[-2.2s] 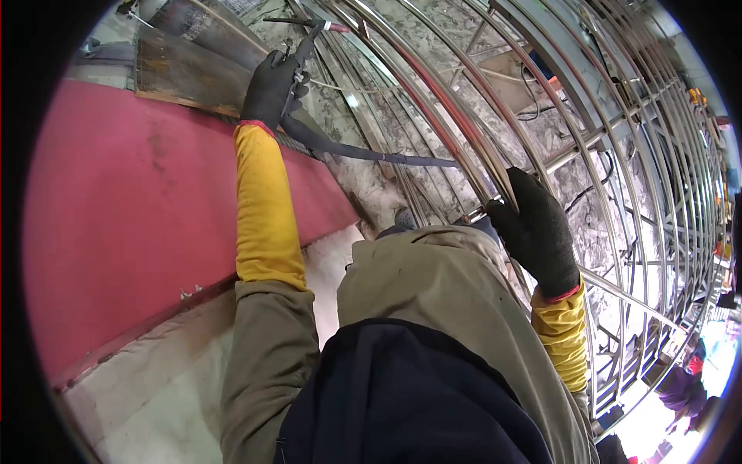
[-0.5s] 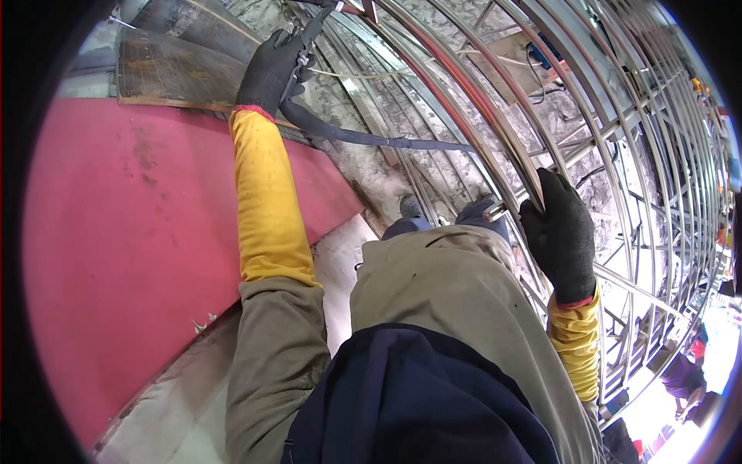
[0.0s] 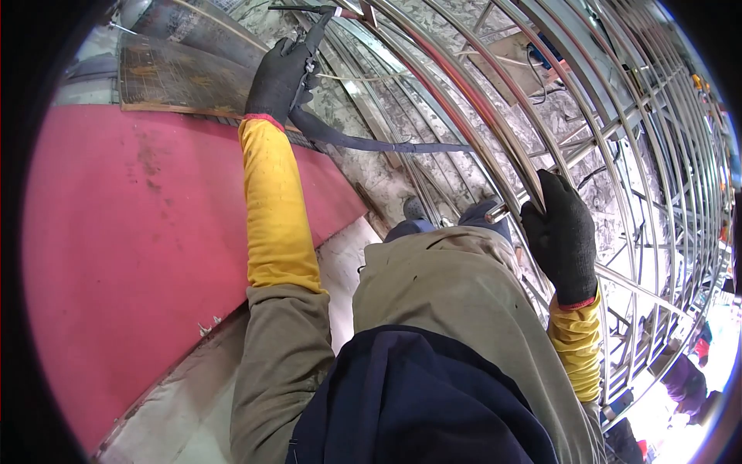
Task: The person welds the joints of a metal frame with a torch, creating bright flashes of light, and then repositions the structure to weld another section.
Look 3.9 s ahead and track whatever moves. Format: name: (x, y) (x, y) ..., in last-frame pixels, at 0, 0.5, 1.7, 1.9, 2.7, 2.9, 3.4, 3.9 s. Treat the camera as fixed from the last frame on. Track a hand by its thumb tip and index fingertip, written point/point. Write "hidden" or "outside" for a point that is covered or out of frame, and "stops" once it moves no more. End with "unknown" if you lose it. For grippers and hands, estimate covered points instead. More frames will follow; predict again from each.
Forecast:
left hand: (315, 40)/(309, 56) (314, 45)/(312, 53) (318, 45)/(315, 53) (320, 44)/(316, 55) (320, 48)/(320, 56) stops

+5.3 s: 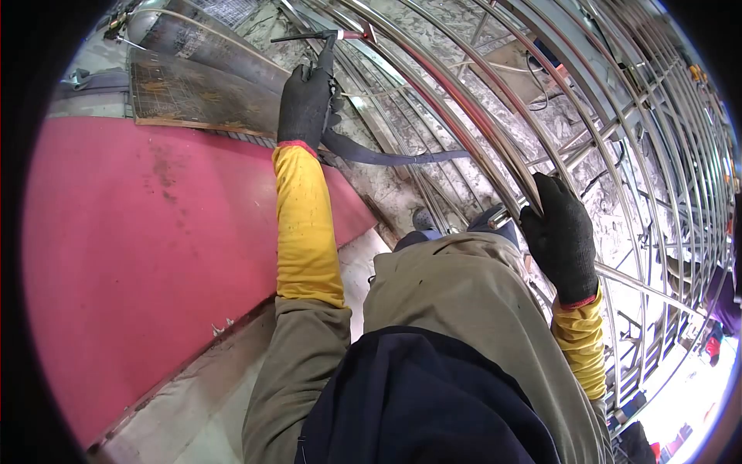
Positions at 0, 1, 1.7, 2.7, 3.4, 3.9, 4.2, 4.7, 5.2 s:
left hand: (337, 56)/(330, 77) (330, 61)/(330, 81) (331, 62)/(331, 80) (331, 65)/(332, 79) (332, 71)/(336, 76) stops

